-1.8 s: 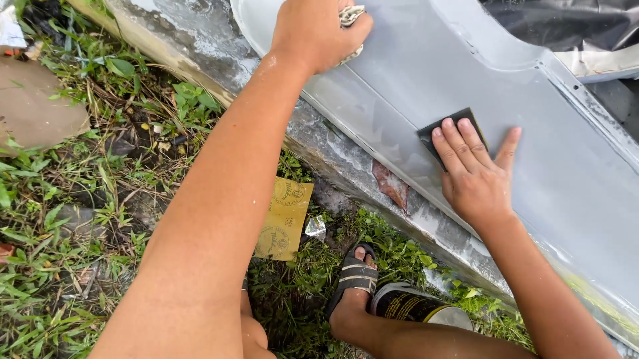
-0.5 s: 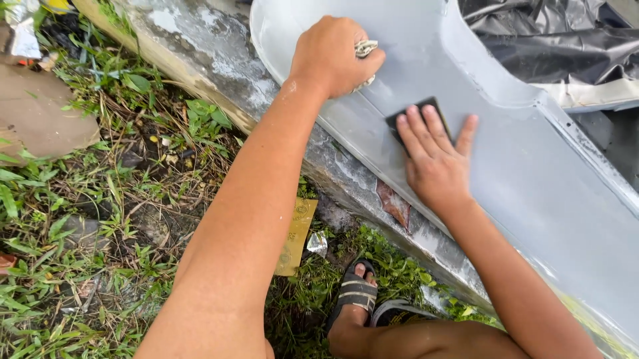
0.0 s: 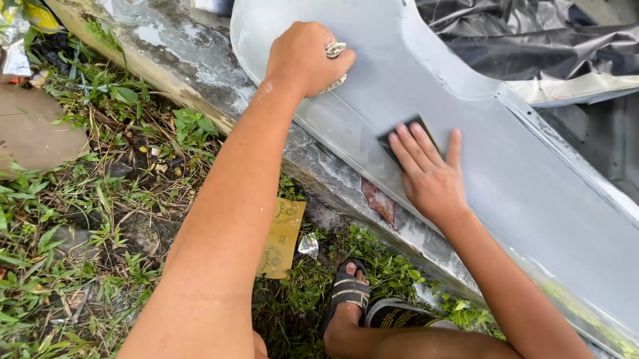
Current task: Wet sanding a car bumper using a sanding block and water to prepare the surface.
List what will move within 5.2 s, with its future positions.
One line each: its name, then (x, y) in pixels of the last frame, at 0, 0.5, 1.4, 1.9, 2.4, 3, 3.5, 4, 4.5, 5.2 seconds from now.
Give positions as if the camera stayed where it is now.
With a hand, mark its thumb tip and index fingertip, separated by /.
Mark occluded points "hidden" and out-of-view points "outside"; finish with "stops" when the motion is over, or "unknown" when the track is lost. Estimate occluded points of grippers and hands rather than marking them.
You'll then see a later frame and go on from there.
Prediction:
dark folded sandpaper: (409, 144) (394, 114) (418, 140) (384, 115) (410, 141) (401, 142) (422, 142) (376, 100) (425, 157) (389, 128)
right hand: (402, 167)/(392, 137) (390, 134)/(379, 104) (363, 170)/(405, 126) (348, 158)/(372, 107) (361, 184)/(398, 131) (368, 183)/(388, 135) (358, 182)/(410, 129) (339, 151)/(364, 94) (376, 200)/(412, 148) (359, 176)/(377, 122)

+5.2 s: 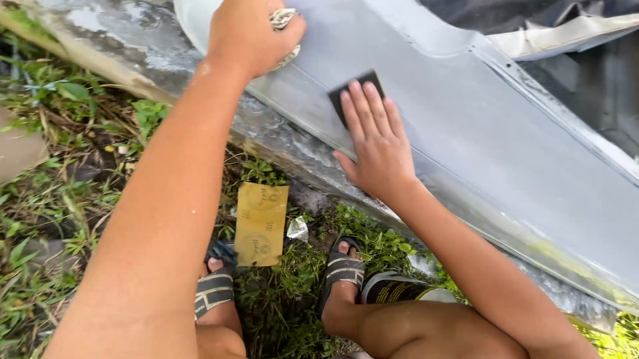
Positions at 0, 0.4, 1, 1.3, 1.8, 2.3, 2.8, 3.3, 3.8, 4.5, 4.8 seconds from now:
dark folded sandpaper: (357, 99) (405, 118) (338, 57) (405, 113) (409, 122) (429, 171) (447, 156) stops
left hand: (300, 18)/(266, 31) (302, 21)/(267, 27) (304, 19)/(276, 41) (294, 25)/(266, 32) (291, 24)/(260, 20) (295, 23)/(262, 23) (291, 24)/(261, 25) (292, 23)/(262, 25) (292, 25)/(262, 25) (292, 25)/(263, 27) (293, 26)/(264, 32)
right hand: (333, 154)/(344, 94) (362, 172)/(389, 110) (316, 131)/(327, 61) (388, 184)/(404, 136) (407, 145)/(403, 123) (435, 164)/(435, 161) (433, 147)/(443, 148) (428, 176)/(428, 152) (424, 176)/(430, 151) (413, 176)/(415, 165) (419, 170)/(427, 174)

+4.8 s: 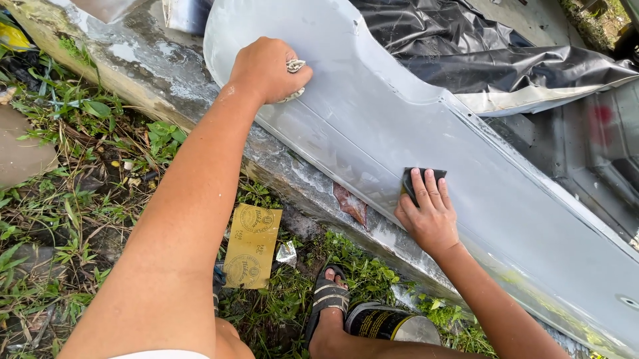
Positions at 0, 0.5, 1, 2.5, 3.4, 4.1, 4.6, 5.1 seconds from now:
dark folded sandpaper: (423, 186) (425, 184) (422, 188) (339, 110) (382, 145) (347, 116) (345, 117) (352, 118)
left hand: (300, 73)/(277, 75) (302, 73)/(277, 80) (302, 74)/(288, 89) (307, 70)/(288, 86) (302, 66)/(288, 85) (301, 64)/(274, 71) (303, 64)/(277, 75) (303, 64)/(285, 81)
right hand: (400, 198)/(407, 202) (404, 201)/(405, 193) (421, 204)/(404, 183) (345, 132)/(325, 114) (384, 166)/(366, 146) (344, 140)/(330, 111) stops

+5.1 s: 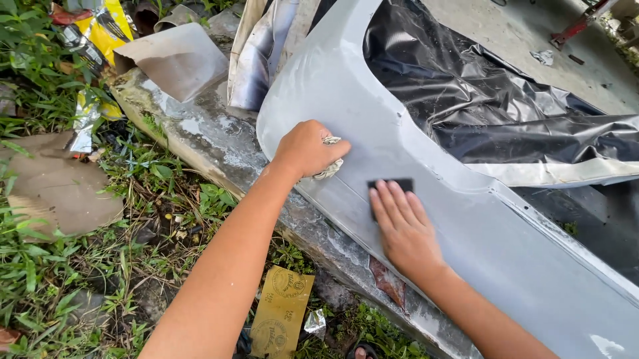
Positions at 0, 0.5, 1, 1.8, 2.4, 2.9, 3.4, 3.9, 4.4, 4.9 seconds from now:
dark folded sandpaper: (391, 198) (421, 236) (440, 260) (372, 179) (367, 176) (405, 196) (431, 214) (444, 230) (453, 239) (440, 228)
left hand: (344, 147)/(326, 162) (342, 148)/(324, 163) (342, 148)/(311, 146) (344, 145)/(314, 150) (345, 147)/(315, 149) (344, 148)/(313, 155) (336, 147)/(307, 143) stops
right hand: (384, 222)/(370, 192) (411, 259)/(400, 231) (443, 293)/(423, 260) (378, 214)/(360, 182) (364, 209)/(350, 177) (401, 225)/(386, 194) (420, 241)/(410, 210) (437, 255)/(423, 226) (449, 264)/(435, 235) (436, 257)/(420, 226)

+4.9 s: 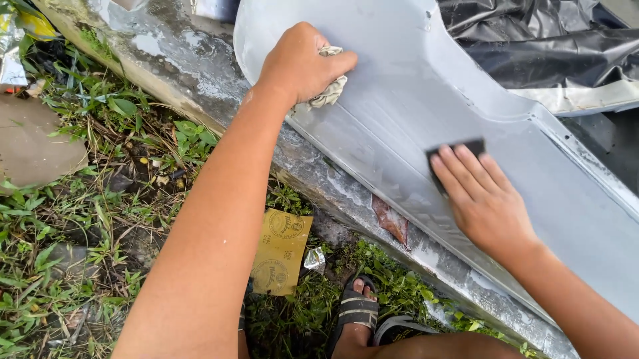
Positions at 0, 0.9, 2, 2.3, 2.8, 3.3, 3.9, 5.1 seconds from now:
dark folded sandpaper: (457, 164) (384, 108) (407, 150) (393, 132) (361, 97) (399, 131) (390, 132) outside
left hand: (344, 64)/(303, 52) (351, 65)/(310, 61) (350, 65)/(308, 64) (350, 62)/(309, 67) (344, 60)/(303, 65) (346, 57)/(307, 73) (345, 56)/(305, 71) unknown
right hand: (449, 195)/(435, 161) (386, 143)/(363, 109) (405, 182)/(388, 150) (393, 166)/(377, 134) (357, 130)/(343, 100) (393, 165)/(381, 129) (392, 168)/(375, 135) outside/(436, 354)

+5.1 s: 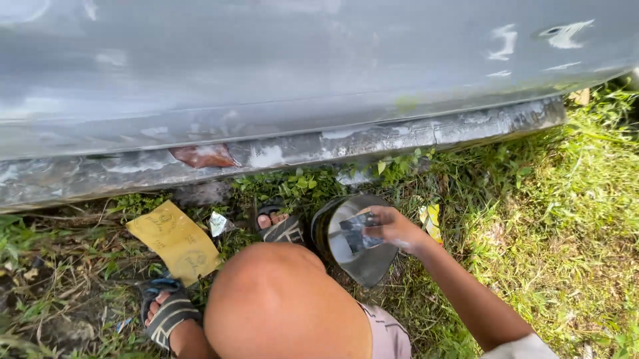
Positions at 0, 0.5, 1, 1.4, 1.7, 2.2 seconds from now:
dark folded sandpaper: (359, 231) (362, 232) (365, 233) (367, 233) (359, 141) (64, 66)
crumpled whitish rag: hidden hidden (11, 121) outside outside outside
right hand: (366, 232)/(358, 219) (343, 227)/(340, 217) (343, 233)/(341, 226) (370, 222)/(371, 227) (359, 132)/(352, 128) (127, 93)/(53, 90)

